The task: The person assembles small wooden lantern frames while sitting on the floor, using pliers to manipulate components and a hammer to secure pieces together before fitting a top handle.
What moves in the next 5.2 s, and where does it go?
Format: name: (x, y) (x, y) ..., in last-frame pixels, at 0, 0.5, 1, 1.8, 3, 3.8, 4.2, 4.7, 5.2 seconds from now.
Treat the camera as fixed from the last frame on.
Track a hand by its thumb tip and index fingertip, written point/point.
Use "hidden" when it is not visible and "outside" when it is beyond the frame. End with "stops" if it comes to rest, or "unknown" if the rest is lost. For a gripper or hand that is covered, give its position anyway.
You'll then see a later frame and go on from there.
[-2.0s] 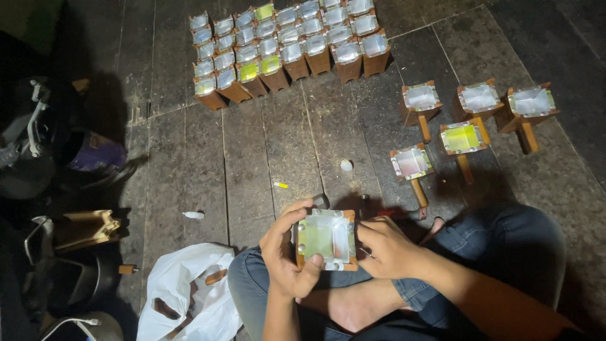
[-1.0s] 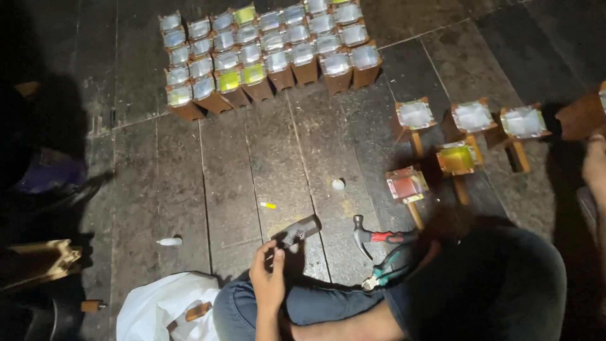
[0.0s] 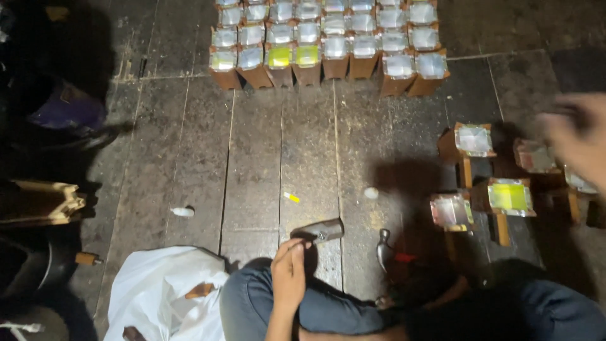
wooden lantern frame with silver lining: (398, 73) (396, 74) (356, 110) outside outside (332, 331) (324, 336) outside outside
dark metal sledgehammer head: (319, 231) (317, 237) (316, 212) (314, 220) stops
wooden handle with screw tip: hidden hidden hidden outside outside outside (390, 333) (389, 313) outside
left hand: (296, 248)/(309, 246) (267, 244)/(291, 245) (272, 250)/(268, 239) outside outside/(223, 321) (311, 331)/(301, 276) outside/(291, 276) outside/(294, 282) outside/(299, 278)

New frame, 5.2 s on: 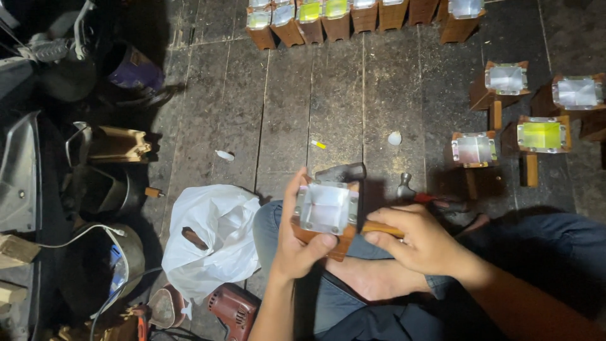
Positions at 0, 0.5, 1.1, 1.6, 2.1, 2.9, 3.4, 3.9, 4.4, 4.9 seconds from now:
wooden lantern frame with silver lining: (326, 216) (331, 217) (336, 223) (334, 215) (328, 223) (330, 218) (334, 216) (339, 220) (330, 221) (333, 225)
wooden handle with screw tip: (383, 229) (380, 230) (386, 242) (378, 227) (379, 226) (384, 216) (382, 227) (387, 225) (376, 214) (389, 223)
left hand: (332, 237)/(302, 168) (332, 235)/(306, 176) (341, 246)/(312, 177) (335, 236)/(305, 176) (316, 214)/(312, 183) (310, 194)/(316, 178) (330, 211)/(308, 169) (331, 205)/(317, 175) (308, 195)/(314, 182) (310, 201)/(317, 183)
right hand: (368, 234)/(365, 228) (358, 246)/(365, 215) (367, 222)/(365, 232) (366, 235)/(374, 229) (363, 242)/(366, 221) (374, 229)/(367, 210) (373, 217)/(370, 224) (372, 230)/(376, 228) (374, 219)/(372, 208) (373, 238)/(377, 212)

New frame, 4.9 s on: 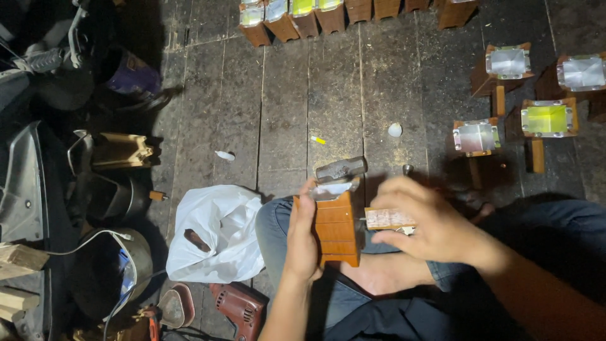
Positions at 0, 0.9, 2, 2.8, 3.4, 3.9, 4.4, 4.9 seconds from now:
wooden lantern frame with silver lining: (332, 224) (335, 223) (330, 217) (327, 214) (325, 224) (321, 224) (344, 216) (329, 221)
wooden handle with screw tip: (389, 219) (384, 216) (373, 211) (382, 202) (369, 221) (369, 216) (388, 213) (368, 212)
left hand: (308, 201)/(316, 181) (308, 201)/(317, 183) (307, 186)/(321, 181) (305, 187)/(311, 171) (300, 190)/(318, 190) (303, 193)/(301, 184) (342, 216)/(308, 166) (302, 197)/(313, 188)
right hand: (373, 235)/(376, 208) (381, 229)/(380, 205) (370, 224)/(367, 198) (385, 210)/(374, 201) (376, 234)/(365, 208) (374, 211)/(357, 205) (375, 221)/(389, 229) (365, 217)/(370, 209)

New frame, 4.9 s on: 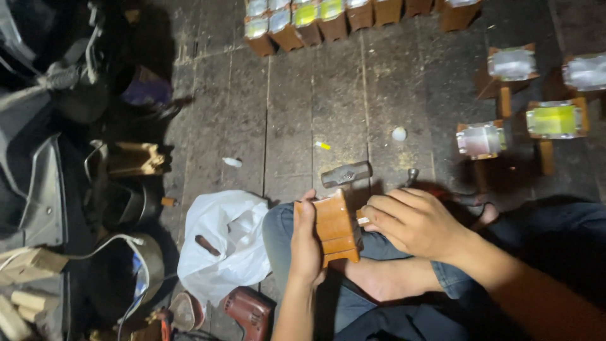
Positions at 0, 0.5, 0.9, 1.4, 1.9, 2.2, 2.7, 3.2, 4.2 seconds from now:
wooden lantern frame with silver lining: (332, 226) (315, 222) (306, 217) (307, 222) (319, 216) (322, 212) (324, 213) (329, 216) (319, 224)
wooden handle with screw tip: (369, 218) (349, 210) (348, 204) (352, 217) (360, 206) (376, 209) (375, 221) (375, 228) (364, 226)
left hand: (305, 203)/(317, 193) (288, 200)/(296, 192) (283, 195)/(290, 184) (305, 210)/(293, 187) (303, 194)/(303, 180) (314, 201)/(304, 173) (330, 219)/(308, 178) (329, 220)/(312, 180) (306, 202)/(307, 186)
right hand: (366, 223)/(371, 215) (349, 216)/(344, 205) (348, 222)/(340, 190) (355, 213)/(352, 214) (357, 212)/(356, 204) (363, 207)/(357, 209) (359, 202)/(374, 231) (360, 215)/(368, 232) (357, 234)/(354, 213)

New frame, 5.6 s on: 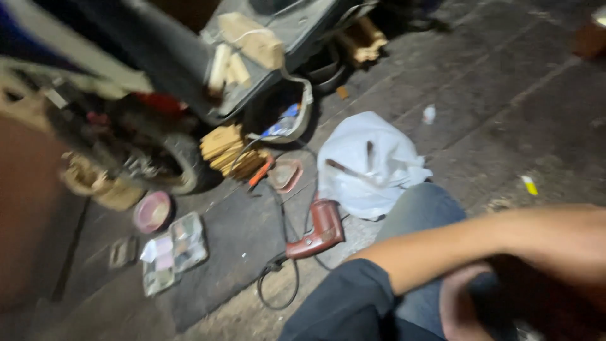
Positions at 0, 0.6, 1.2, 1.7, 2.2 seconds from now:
wooden lantern frame with silver lining: hidden (545, 256) (559, 267) (586, 285) (568, 236)
wooden handle with screw tip: hidden outside (580, 292) (558, 301) outside
right hand: (558, 268)/(533, 257) (586, 323)/outside (592, 290)/(596, 293) (564, 309)/(561, 309) outside

